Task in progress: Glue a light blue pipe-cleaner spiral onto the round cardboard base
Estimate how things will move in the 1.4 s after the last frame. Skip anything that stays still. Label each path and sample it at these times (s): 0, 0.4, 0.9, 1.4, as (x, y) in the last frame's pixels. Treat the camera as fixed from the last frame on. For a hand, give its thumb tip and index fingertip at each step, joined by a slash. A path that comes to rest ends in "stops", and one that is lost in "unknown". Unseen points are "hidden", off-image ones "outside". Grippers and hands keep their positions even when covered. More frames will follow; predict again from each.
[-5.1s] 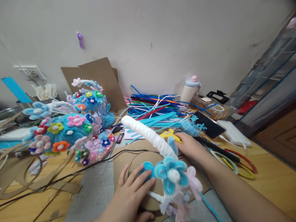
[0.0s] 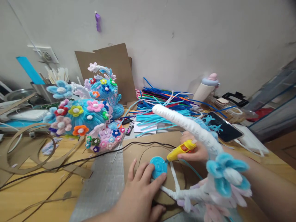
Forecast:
yellow hot glue gun: (182, 150) (179, 147) (174, 146) (168, 146)
left hand: (161, 210)/(167, 177) (167, 212)/(168, 176) (166, 211)/(164, 178) (164, 207)/(163, 179)
right hand: (178, 155)/(188, 152) (175, 152)/(185, 150) (169, 151)/(178, 148) (162, 153)/(173, 149)

